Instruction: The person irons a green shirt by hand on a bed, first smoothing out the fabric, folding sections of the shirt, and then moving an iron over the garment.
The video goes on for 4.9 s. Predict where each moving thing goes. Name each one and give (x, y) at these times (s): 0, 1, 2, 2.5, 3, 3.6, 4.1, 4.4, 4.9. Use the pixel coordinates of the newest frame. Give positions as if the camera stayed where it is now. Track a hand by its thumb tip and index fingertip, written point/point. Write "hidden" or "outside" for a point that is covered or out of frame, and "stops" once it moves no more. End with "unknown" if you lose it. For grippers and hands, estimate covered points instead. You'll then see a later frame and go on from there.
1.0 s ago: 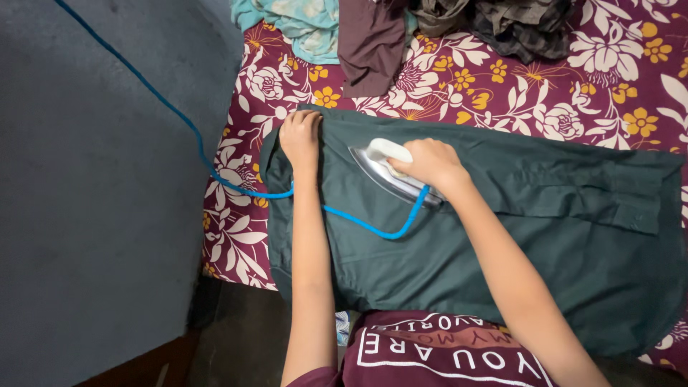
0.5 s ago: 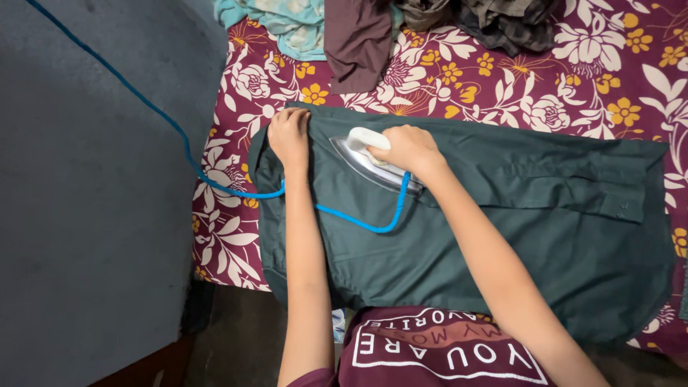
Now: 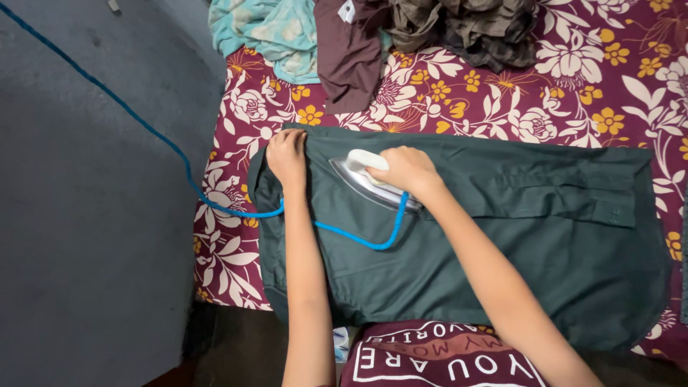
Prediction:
white-handled iron with blue cord: (373, 180) (386, 194) (432, 189) (432, 198) stops
left hand: (305, 133)/(300, 132) (305, 133)/(301, 132) (391, 170)/(387, 142) (387, 172)/(389, 144) (426, 184)/(424, 146) (418, 172)/(422, 145) (426, 189)/(428, 151) (412, 164)/(412, 139) (397, 162)/(389, 135)
right hand: (369, 173)/(384, 171) (382, 188)/(397, 184) (442, 218)/(458, 211) (441, 230)/(456, 218) (441, 235)/(456, 227) stops

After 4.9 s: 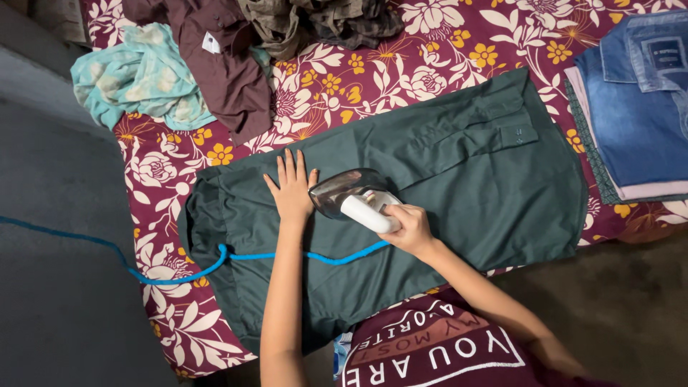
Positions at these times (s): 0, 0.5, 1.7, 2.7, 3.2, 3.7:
white-handled iron with blue cord: (356, 199) (356, 206) (328, 172) (203, 119) (204, 105) (204, 105)
left hand: (316, 172)/(297, 150) (319, 171)/(303, 148) (313, 225)/(310, 209) (168, 196)/(165, 189) (346, 166)/(332, 138) (338, 177)/(320, 145)
right hand: (377, 225)/(385, 213) (376, 231)/(386, 221) (348, 202)/(368, 192) (219, 146)/(202, 127) (352, 152)/(347, 121) (397, 146)/(388, 120)

